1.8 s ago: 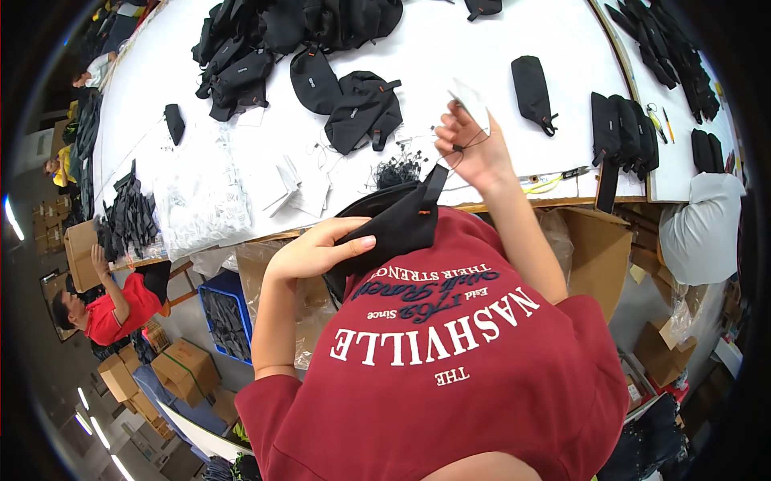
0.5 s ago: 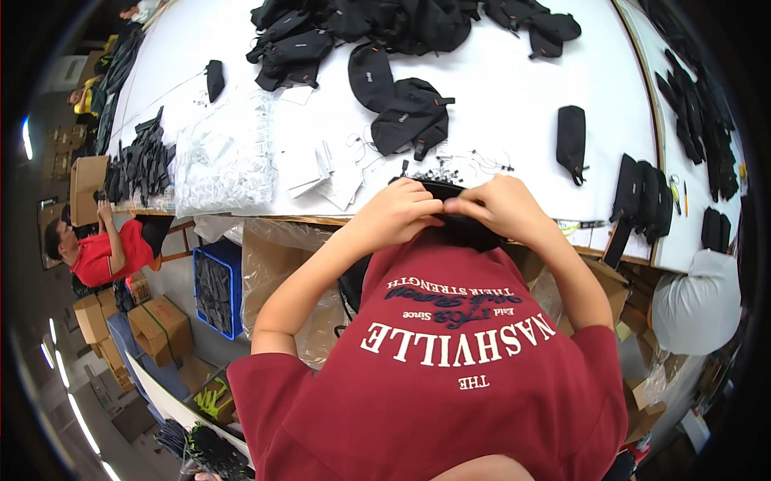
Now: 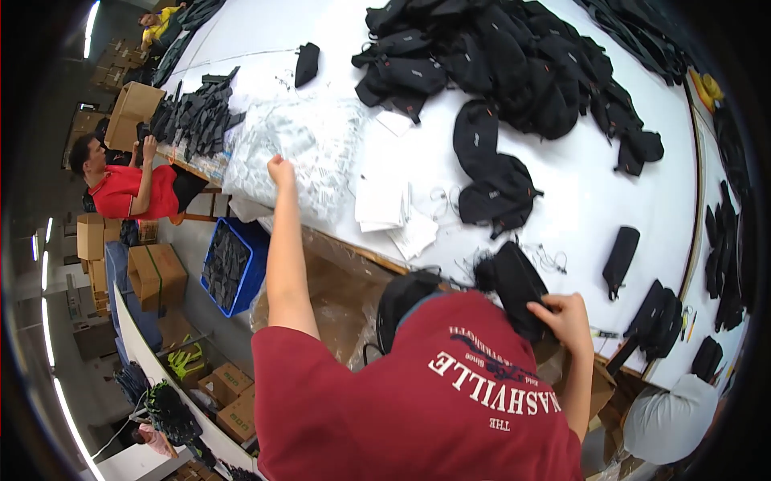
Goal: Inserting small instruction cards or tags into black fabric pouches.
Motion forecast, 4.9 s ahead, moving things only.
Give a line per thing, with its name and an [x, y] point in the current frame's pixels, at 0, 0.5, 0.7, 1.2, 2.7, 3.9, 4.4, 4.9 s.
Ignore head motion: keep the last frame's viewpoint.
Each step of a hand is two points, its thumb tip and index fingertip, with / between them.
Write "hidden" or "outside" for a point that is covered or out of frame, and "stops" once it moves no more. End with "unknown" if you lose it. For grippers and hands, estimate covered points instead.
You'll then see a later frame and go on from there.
black zippered fabric pouch: [520, 286] [512, 279] [504, 273] [503, 273] [552, 317] [580, 304] [574, 338] [577, 313]
handful of small white sachets: hidden hidden [300, 149] [276, 159] [558, 211] [564, 231] stops
left hand: [283, 159]/[278, 154] [320, 138]/[305, 114] [316, 148]/[304, 136] [272, 144]/[274, 159] [569, 198]/[552, 178] [575, 255]/[575, 240] [602, 294]/[604, 285] [587, 240]/[591, 249]
right hand: [531, 308]/[544, 312] [520, 278]/[537, 294] [512, 266]/[529, 280] [514, 273]/[529, 287] [544, 343]/[548, 342] [600, 333]/[597, 342] [627, 318]/[633, 310] [577, 373]/[581, 370]

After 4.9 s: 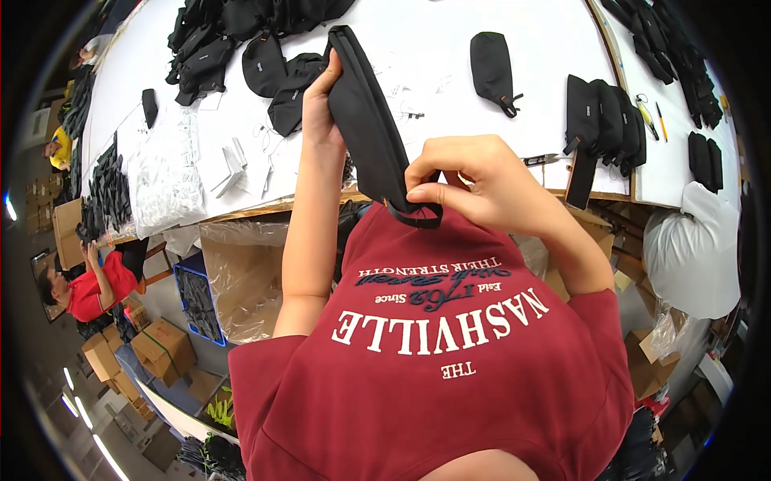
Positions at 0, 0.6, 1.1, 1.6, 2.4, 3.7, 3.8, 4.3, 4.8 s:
black zippered fabric pouch: [371, 126] [387, 112] [406, 173] [435, 189] [521, 72] stops
black and white hang tag: hidden hidden hidden hidden hidden [377, 145] [376, 148] [402, 198] [405, 164]
thin black tag string: hidden hidden hidden hidden [414, 135] [444, 132] [446, 134] [426, 159] [430, 149]
left hand: [334, 55]/[353, 59] [330, 91]/[331, 65] [362, 170]/[358, 154] [375, 176]/[380, 159] [365, 170]/[358, 163] [372, 147]/[372, 142] [369, 146]/[369, 140] [405, 200]/[410, 195] [410, 164]/[415, 141]
right hand: [419, 195]/[424, 188] [452, 136]/[452, 129] [466, 172]/[448, 133] [473, 171]/[468, 157] [414, 139]/[411, 132] [450, 124]/[444, 132] [452, 129]/[445, 138] [440, 152]/[438, 159] [426, 151]/[433, 152]

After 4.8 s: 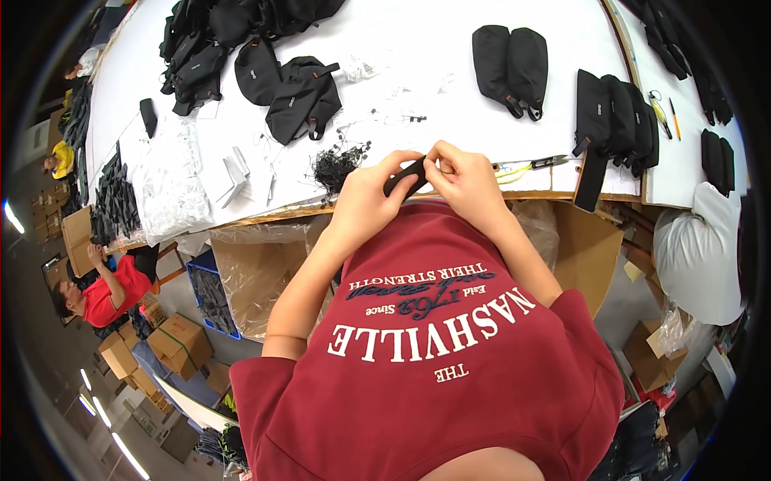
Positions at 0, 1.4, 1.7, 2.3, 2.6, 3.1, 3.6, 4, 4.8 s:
black zippered fabric pouch: [296, 108] [360, 92] [413, 125] [431, 158] [424, 174] [422, 164] [423, 164] [438, 177] [441, 191]
black and white hang tag: [406, 179] [430, 155] [439, 162] [460, 179] [454, 175] [452, 165] [460, 178] [465, 188] hidden
thin black tag string: [431, 162] [419, 123] [407, 143] [430, 170] [442, 176] [449, 183] [450, 185] hidden hidden
left hand: [411, 179]/[415, 155] [353, 111]/[348, 100] [397, 146]/[396, 141] [412, 164]/[413, 160] [399, 168]/[407, 169] [437, 184]/[434, 182] [440, 193]/[436, 186] [474, 242]/[464, 237] [419, 212]/[431, 198]
right hand: [427, 165]/[435, 165] [427, 134]/[427, 140] [416, 151]/[417, 148] [441, 178]/[443, 169] [478, 182]/[477, 172] [459, 185]/[459, 168] [457, 191]/[462, 175] [447, 153]/[452, 154] [476, 201]/[479, 196]

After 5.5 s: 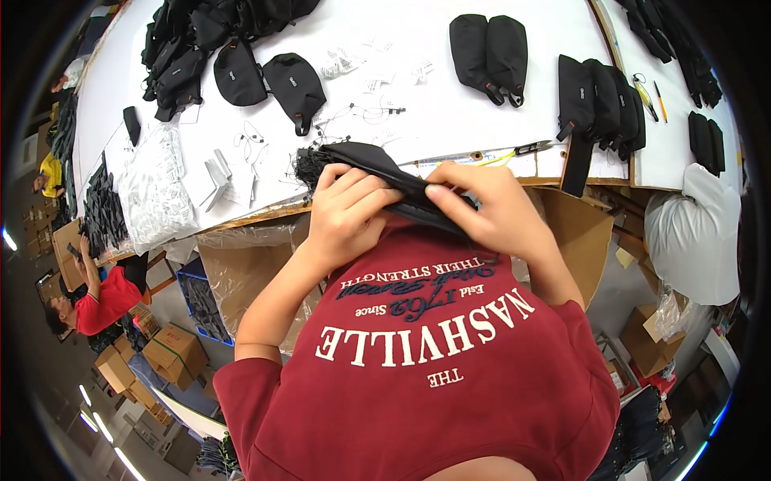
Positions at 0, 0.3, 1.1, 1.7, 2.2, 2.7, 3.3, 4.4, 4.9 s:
black zippered fabric pouch: [400, 186] [400, 180] [392, 193] [414, 168] [432, 166] [450, 143] [402, 125] [344, 131] [401, 125]
black and white hang tag: hidden [463, 212] [505, 85] [448, 104] hidden hidden hidden hidden hidden
small white sachet: hidden hidden hidden hidden [381, 94] [443, 108] hidden hidden hidden
left hand: [377, 207]/[394, 195] [372, 196]/[360, 186] [372, 203]/[362, 194] [390, 186]/[387, 170] [393, 94]/[394, 90] [427, 104]/[418, 86] [326, 74]/[337, 61] [290, 50]/[312, 48] [331, 130]/[308, 87]
right hand: [436, 195]/[436, 188] [463, 221]/[449, 184] [516, 79]/[501, 87] [453, 106]/[463, 118] [454, 191]/[465, 184] [474, 171]/[478, 161] [491, 130]/[496, 160] [403, 212]/[405, 205] [470, 124]/[451, 129]

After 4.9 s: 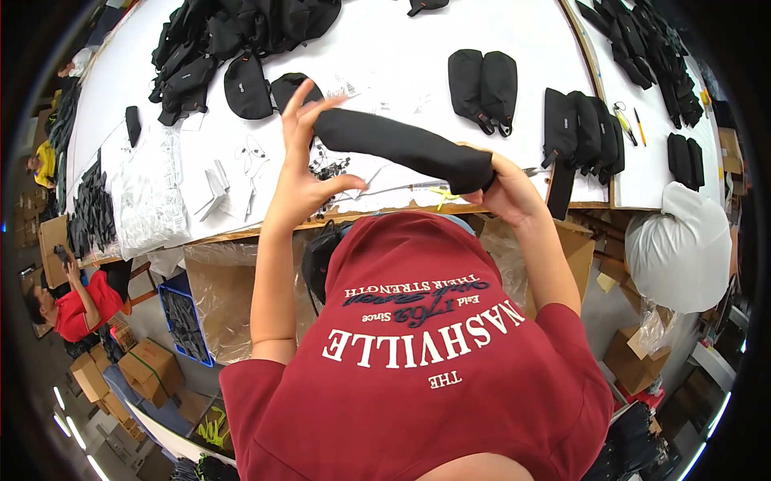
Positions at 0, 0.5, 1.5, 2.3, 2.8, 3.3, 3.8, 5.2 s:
black zippered fabric pouch: [404, 147] [408, 161] [437, 151] [528, 86] stops
black and white hang tag: hidden hidden hidden [364, 169] [370, 174] [371, 173] [385, 167] [394, 193]
thin black tag string: hidden hidden hidden [382, 136] [447, 148] [412, 140] [408, 145] [407, 162]
left hand: [346, 141]/[329, 100] [361, 159]/[352, 141] [365, 144]/[365, 131] [361, 188]/[358, 167] [367, 183]/[368, 180] [369, 172]/[366, 162] [380, 158]/[378, 143] [307, 143]/[293, 141]
right hand: [469, 146]/[450, 151] [448, 163]/[460, 128] [481, 137]/[494, 130] [399, 140]/[405, 138] [476, 154]/[479, 149] [425, 151]/[430, 147] [412, 154]/[414, 154] [412, 154]/[406, 167]

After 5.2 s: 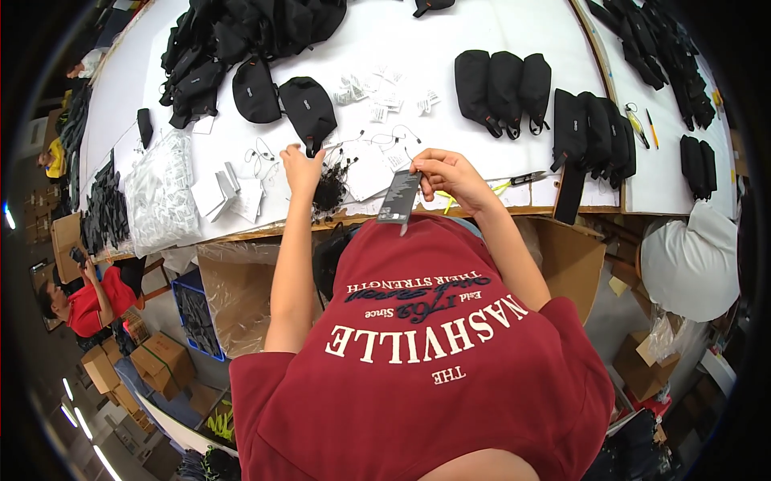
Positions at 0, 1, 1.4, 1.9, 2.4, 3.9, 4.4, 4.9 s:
black zippered fabric pouch: [308, 111] [379, 143] [388, 146] [394, 155] [390, 161] [389, 171] [389, 172] [393, 166]
black and white hang tag: [400, 197] [404, 193] [409, 153] [426, 183] [427, 183] [412, 180] stops
thin black tag string: [413, 167] [396, 159] [409, 152] [415, 161] [412, 157] [404, 157] [408, 156] [411, 153]
left hand: [319, 145]/[304, 143] [378, 159]/[378, 155] [388, 157]/[387, 156] [408, 167]/[408, 168] [411, 163]/[406, 165] [396, 160]/[400, 166] [400, 159]/[399, 165] [406, 159]/[402, 160]
right hand: [418, 159]/[412, 172] [406, 167]/[406, 162] [429, 150]/[426, 145] [420, 155]/[417, 149] [416, 158]/[419, 153] [415, 159]/[415, 149] [416, 158]/[419, 148] [414, 159]/[427, 152]

